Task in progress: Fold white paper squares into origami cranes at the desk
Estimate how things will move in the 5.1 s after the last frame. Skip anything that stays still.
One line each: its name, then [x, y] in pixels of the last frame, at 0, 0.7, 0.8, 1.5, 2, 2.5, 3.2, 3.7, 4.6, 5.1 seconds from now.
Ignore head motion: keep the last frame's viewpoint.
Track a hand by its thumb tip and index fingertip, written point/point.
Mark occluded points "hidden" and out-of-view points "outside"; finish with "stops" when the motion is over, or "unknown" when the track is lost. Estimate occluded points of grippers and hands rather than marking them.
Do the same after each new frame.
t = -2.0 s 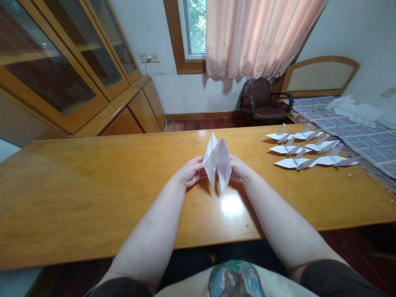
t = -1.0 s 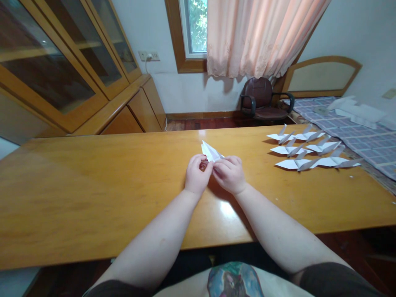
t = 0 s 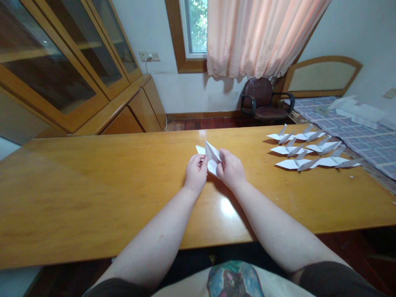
left hand: [206, 158]/[207, 160] [216, 168]/[214, 165] [217, 170]/[215, 162] [199, 162]/[201, 149] [196, 157]/[200, 156] [204, 167]/[203, 158] [208, 162]/[196, 153] [203, 157]/[199, 148] [214, 155]/[212, 146] [200, 155]/[194, 145]
right hand: [221, 164]/[218, 151] [225, 161]/[224, 164] [224, 161]/[225, 164] [222, 160]/[224, 159] [233, 158]/[227, 159] [212, 178]/[209, 178] [213, 169]/[220, 155] [213, 166]/[217, 155] [221, 152]/[224, 144] [221, 153]/[224, 144]

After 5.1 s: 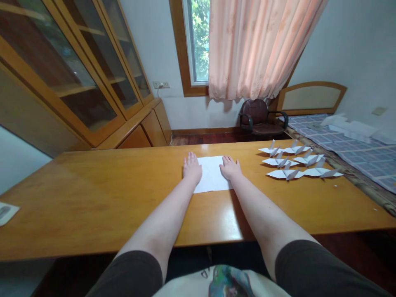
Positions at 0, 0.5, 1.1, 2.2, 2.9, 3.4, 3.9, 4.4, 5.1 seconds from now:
white origami crane: [286, 174] [286, 174] [286, 174] [217, 166] [213, 166] [212, 167] [211, 172] [210, 174] [213, 166]
left hand: [202, 166]/[197, 157] [202, 180]/[197, 169] [200, 179]/[197, 170] [211, 171]/[208, 169] [210, 166]/[211, 164] [210, 165]/[209, 158] [206, 164]/[205, 162] [206, 162]/[207, 166] [209, 164]/[209, 165]
right hand: [221, 164]/[223, 157] [216, 167]/[217, 157] [250, 183]/[253, 172] [218, 167]/[218, 168] [213, 170]/[215, 174] [217, 167]/[215, 170] [214, 171]/[216, 176] [213, 173]/[215, 176] [215, 168]/[216, 170]

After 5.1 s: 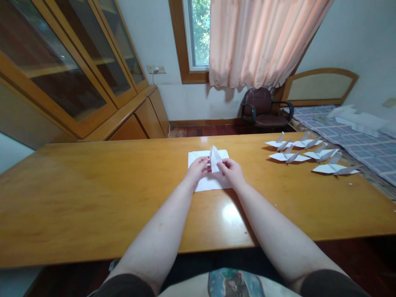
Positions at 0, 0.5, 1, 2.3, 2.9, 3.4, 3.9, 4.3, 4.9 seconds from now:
left hand: [210, 159]/[210, 159] [216, 164]/[214, 166] [213, 166]/[211, 167] [213, 162]/[212, 158] [216, 164]/[212, 157] [214, 165]/[212, 154] [218, 167]/[216, 162] [216, 166]/[218, 174] [213, 167]/[215, 164]
right hand: [217, 163]/[218, 165] [219, 162]/[220, 159] [219, 163]/[219, 161] [220, 162]/[219, 159] [218, 163]/[220, 160] [220, 161]/[219, 159] [221, 160]/[219, 162] [222, 161]/[225, 158] [221, 164]/[227, 158]

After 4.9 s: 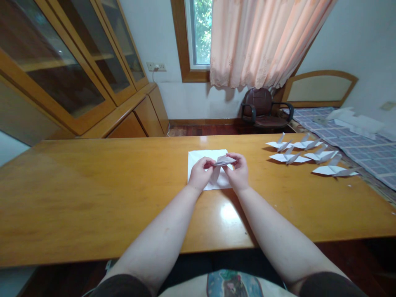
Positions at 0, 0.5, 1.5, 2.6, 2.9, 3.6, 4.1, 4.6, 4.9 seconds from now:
white origami crane: [223, 163] [221, 165] [224, 167] [216, 162] [217, 164] [216, 164] [214, 167] [220, 162] [221, 162]
left hand: [213, 167]/[215, 164] [217, 167]/[218, 164] [220, 170]/[220, 169] [218, 165]/[217, 165] [217, 166]/[210, 164] [213, 164]/[212, 157] [213, 163]/[205, 163] [218, 168]/[215, 162] [215, 165]/[216, 160]
right hand: [221, 164]/[227, 158] [224, 168]/[226, 170] [226, 160]/[230, 157] [219, 163]/[220, 160] [219, 165]/[221, 163] [218, 166]/[218, 158] [221, 164]/[218, 160] [220, 163]/[225, 168] [219, 163]/[219, 162]

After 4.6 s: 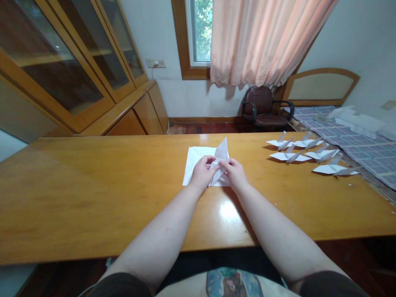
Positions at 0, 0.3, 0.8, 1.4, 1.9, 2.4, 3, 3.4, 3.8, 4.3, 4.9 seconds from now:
white origami crane: [220, 161] [221, 160] [224, 159] [218, 159] [215, 173] [215, 177] [216, 177] [217, 175] [217, 178] [218, 169] [217, 163]
left hand: [218, 166]/[215, 160] [215, 163]/[216, 158] [215, 164]/[215, 162] [214, 162]/[212, 161] [211, 171]/[213, 166] [215, 177]/[215, 172] [209, 171]/[214, 166] [213, 177]/[215, 167] [216, 174]/[213, 169] [213, 171]/[211, 171] [210, 164]/[207, 156]
right hand: [220, 161]/[225, 167] [219, 162]/[219, 161] [221, 162]/[220, 162] [219, 164]/[217, 161] [221, 168]/[219, 164] [218, 172]/[213, 168] [223, 173]/[220, 169] [223, 176]/[221, 170] [217, 173]/[226, 163] [221, 167]/[223, 169] [222, 162]/[223, 163]

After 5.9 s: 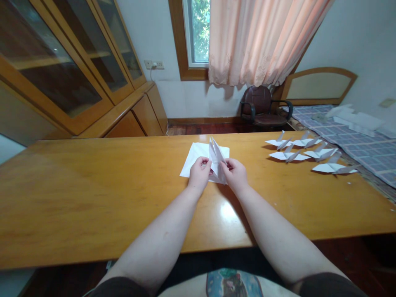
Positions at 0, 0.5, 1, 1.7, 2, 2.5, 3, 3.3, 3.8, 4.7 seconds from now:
white origami crane: [217, 160] [214, 157] [216, 163] [218, 157] [224, 152] [224, 155] [217, 160] [216, 158] stops
left hand: [211, 161]/[210, 162] [211, 158]/[209, 158] [215, 163]/[215, 156] [217, 163]/[217, 162] [220, 167]/[222, 161] [216, 168]/[213, 153] [212, 165]/[214, 154] [210, 164]/[213, 157] [211, 162]/[210, 152] [215, 165]/[211, 155]
right hand: [221, 163]/[220, 165] [224, 164]/[220, 160] [229, 162]/[221, 159] [221, 162]/[223, 163] [228, 159]/[222, 161] [228, 157]/[226, 160] [218, 165]/[220, 153] [216, 169]/[223, 149] [218, 164]/[219, 163] [217, 165]/[217, 164]

